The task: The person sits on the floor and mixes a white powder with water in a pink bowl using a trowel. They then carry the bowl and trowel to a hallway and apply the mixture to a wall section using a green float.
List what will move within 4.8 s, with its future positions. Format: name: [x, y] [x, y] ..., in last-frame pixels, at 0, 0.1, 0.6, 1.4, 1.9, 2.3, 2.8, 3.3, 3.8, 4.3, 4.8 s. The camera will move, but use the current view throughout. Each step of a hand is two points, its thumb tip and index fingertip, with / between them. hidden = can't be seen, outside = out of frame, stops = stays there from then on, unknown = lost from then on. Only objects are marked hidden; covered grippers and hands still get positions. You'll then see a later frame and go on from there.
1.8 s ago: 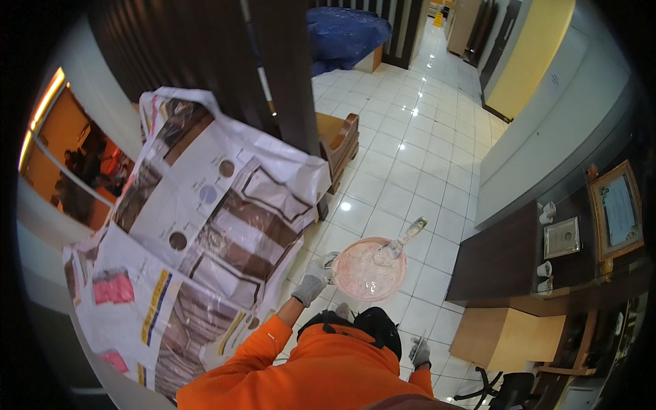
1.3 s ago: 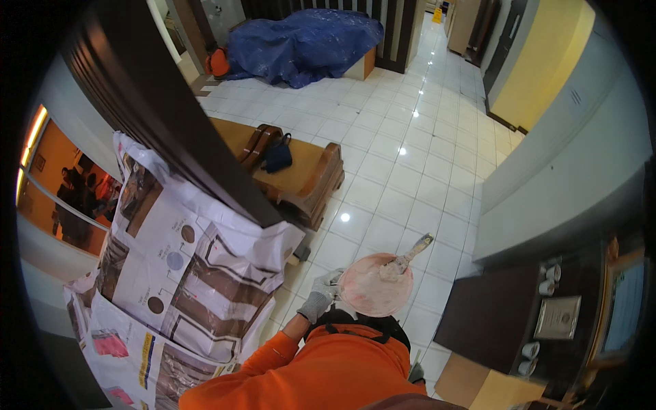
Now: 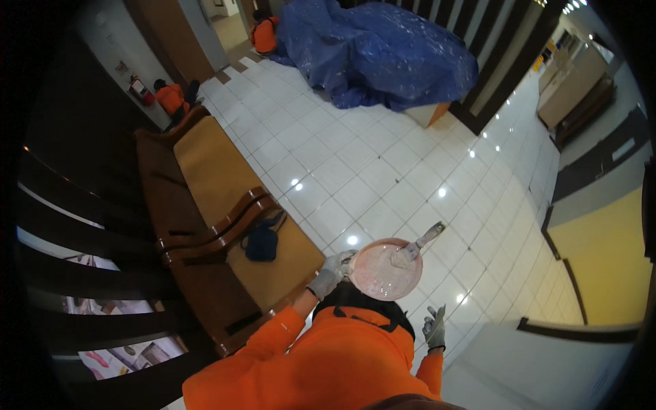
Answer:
pink plastic bowl: [385, 270] [388, 244] [355, 146] [312, 57] [275, 40] [271, 28] [259, 17] [238, 18] [236, 14] [229, 11] [229, 8]
metal putty knife: [415, 247] [415, 218] [369, 120] [321, 41] [279, 31] [280, 18] [264, 12] [243, 13] [243, 8] [233, 7] [234, 4]
green plastic scraper: [432, 315] [438, 267] [400, 168] [340, 58] [296, 37] [289, 29] [274, 14] [251, 15] [247, 12] [238, 7] [237, 6]
left hand: [354, 269]/[360, 254] [356, 247]/[360, 235] [328, 155]/[329, 146] [297, 58]/[295, 59] [262, 47]/[260, 47] [258, 29]/[257, 31] [249, 21]/[248, 24] [229, 20]/[228, 23] [228, 15]/[227, 18] [221, 14]/[221, 15] [222, 11]/[223, 12]
right hand: [444, 308]/[430, 308] [447, 262]/[433, 265] [385, 160]/[383, 162] [330, 52]/[330, 59] [287, 33]/[288, 38] [283, 26]/[285, 30] [269, 12]/[270, 16] [247, 13]/[247, 17] [244, 10]/[245, 14] [235, 6]/[236, 9] [236, 4]/[237, 7]

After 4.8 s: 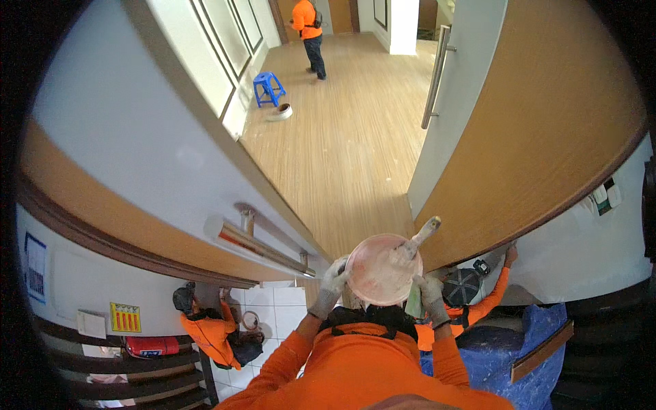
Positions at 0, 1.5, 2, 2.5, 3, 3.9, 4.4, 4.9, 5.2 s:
pink plastic bowl: [384, 270] [283, 120] [289, 95] [261, 88] [242, 92] [256, 63] [263, 55] [266, 50] [261, 46]
metal putty knife: [413, 243] [292, 99] [298, 80] [263, 76] [245, 81] [260, 55] [269, 47] [273, 43] [266, 40]
green plastic scraper: [414, 301] [305, 107] [310, 94] [279, 75] [259, 85] [272, 56] [279, 39] [270, 33] [266, 32]
left hand: [350, 271]/[353, 261] [267, 126]/[269, 127] [275, 100]/[275, 101] [254, 95]/[251, 97] [232, 97]/[234, 99] [246, 68]/[248, 69] [252, 57]/[254, 58] [257, 52]/[258, 54] [251, 49]/[252, 51]
right hand: [415, 276]/[412, 280] [296, 97]/[301, 105] [304, 87]/[306, 94] [270, 73]/[275, 77] [252, 81]/[256, 86] [267, 53]/[268, 58] [278, 34]/[279, 36] [269, 30]/[270, 30] [263, 30]/[262, 29]

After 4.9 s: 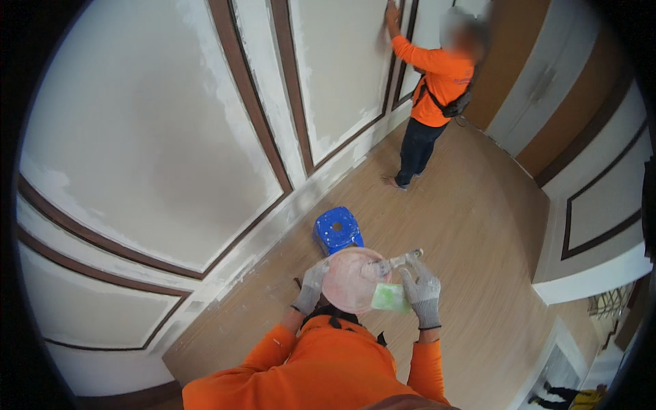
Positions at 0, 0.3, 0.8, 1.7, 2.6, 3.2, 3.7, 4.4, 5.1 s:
pink plastic bowl: [355, 279] [363, 237] [365, 204] [337, 203] [290, 220] [295, 228] [295, 205] [310, 181] [308, 185]
metal putty knife: [391, 264] [395, 219] [387, 175] [338, 174] [289, 198] [293, 206] [297, 187] [309, 171] [310, 168]
green plastic scraper: [390, 297] [400, 245] [410, 192] [373, 174] [320, 190] [325, 191] [331, 169] [337, 154] [346, 151]
left hand: [329, 266]/[332, 262] [333, 225]/[335, 220] [335, 198]/[336, 196] [311, 213]/[309, 215] [268, 234]/[267, 234] [274, 245]/[273, 245] [276, 219]/[273, 223] [295, 186]/[287, 196] [288, 195]/[284, 201]
right hand: [405, 271]/[411, 259] [404, 220]/[407, 203] [396, 176]/[389, 163] [343, 168]/[343, 169] [296, 187]/[295, 187] [298, 194]/[298, 194] [306, 178]/[305, 172] [315, 165]/[317, 163] [323, 156]/[323, 160]

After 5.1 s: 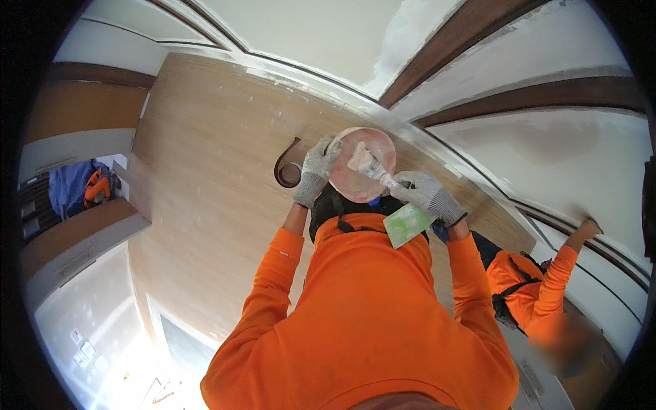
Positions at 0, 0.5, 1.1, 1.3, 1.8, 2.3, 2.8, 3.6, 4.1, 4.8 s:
pink plastic bowl: [362, 164] [325, 153] [293, 170] [281, 169] [268, 155] [296, 148] [320, 144] [323, 149] [329, 150] [319, 138]
metal putty knife: [377, 171] [384, 165] [370, 161] [352, 160] [359, 161] [363, 128] [331, 108] [322, 115] [330, 113] [327, 111]
green plastic scraper: [408, 223] [400, 225] [381, 212] [358, 210] [346, 215] [361, 188] [345, 133] [340, 136] [344, 135] [334, 135]
left hand: [337, 144]/[333, 137] [296, 157]/[297, 152] [275, 181]/[276, 178] [266, 183]/[268, 181] [250, 163]/[251, 161] [280, 160]/[280, 157] [313, 157]/[314, 156] [318, 159]/[316, 157] [320, 160]/[317, 159] [324, 147]/[325, 142]
right hand: [395, 191]/[395, 185] [394, 193]/[393, 189] [375, 185]/[378, 182] [356, 186]/[359, 185] [355, 184]/[357, 188] [363, 153]/[368, 154] [335, 117]/[341, 113] [333, 123]/[335, 121] [336, 122]/[338, 121] [331, 121]/[333, 122]

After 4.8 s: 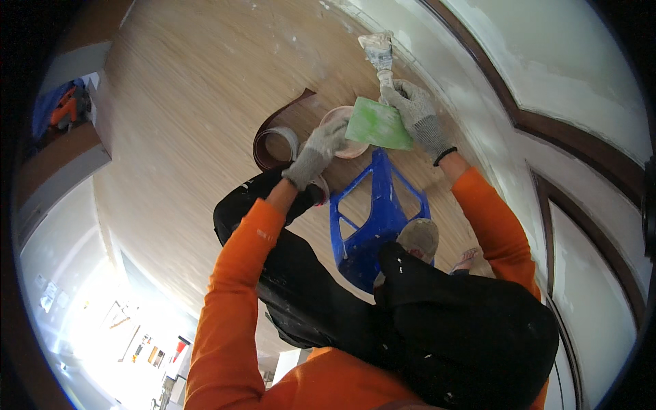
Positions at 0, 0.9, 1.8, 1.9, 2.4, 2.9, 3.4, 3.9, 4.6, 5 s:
metal putty knife: [382, 64] [420, 94] [392, 134] [393, 136] [393, 136] [393, 135] [407, 133] [371, 133] [361, 140] [352, 145]
green plastic scraper: [378, 125] [357, 132] [351, 168] [351, 167] [351, 167] [356, 167] [317, 116] [297, 108] [304, 105] [308, 105]
left hand: [347, 139]/[351, 125] [345, 140]/[351, 131] [336, 174]/[345, 155] [340, 165]/[349, 151] [344, 163]/[353, 151] [344, 169]/[354, 154] [307, 116]/[318, 108] [288, 111]/[295, 100] [295, 107]/[301, 98] [298, 106]/[305, 96]
right hand: [384, 90]/[386, 93] [402, 113]/[402, 102] [395, 132]/[393, 120] [395, 133]/[393, 121] [395, 134]/[393, 124] [404, 132]/[397, 122] [414, 144]/[411, 135] [372, 134]/[387, 139] [369, 157]/[371, 153] [368, 141]/[369, 139]

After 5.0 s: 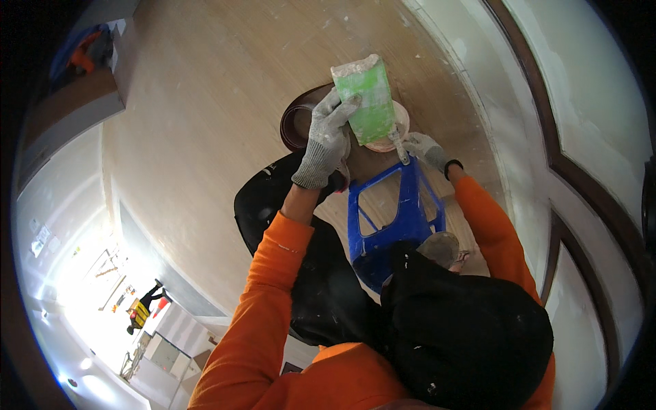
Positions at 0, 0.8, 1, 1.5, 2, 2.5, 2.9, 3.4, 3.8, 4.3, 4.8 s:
green plastic scraper: [365, 99] [380, 93] [407, 98] [439, 96] [477, 155] [485, 356] outside hidden hidden hidden hidden
left hand: [354, 99]/[361, 88] [365, 105]/[375, 97] [388, 109]/[398, 106] [430, 110]/[431, 98] [407, 190]/[411, 174] [270, 169]/[289, 155] [447, 388]/[476, 337] unknown
right hand: [404, 143]/[404, 140] [420, 112]/[397, 97] [436, 115]/[413, 98] [453, 119]/[439, 103] [454, 181]/[472, 165] [467, 359]/[473, 351] outside unknown

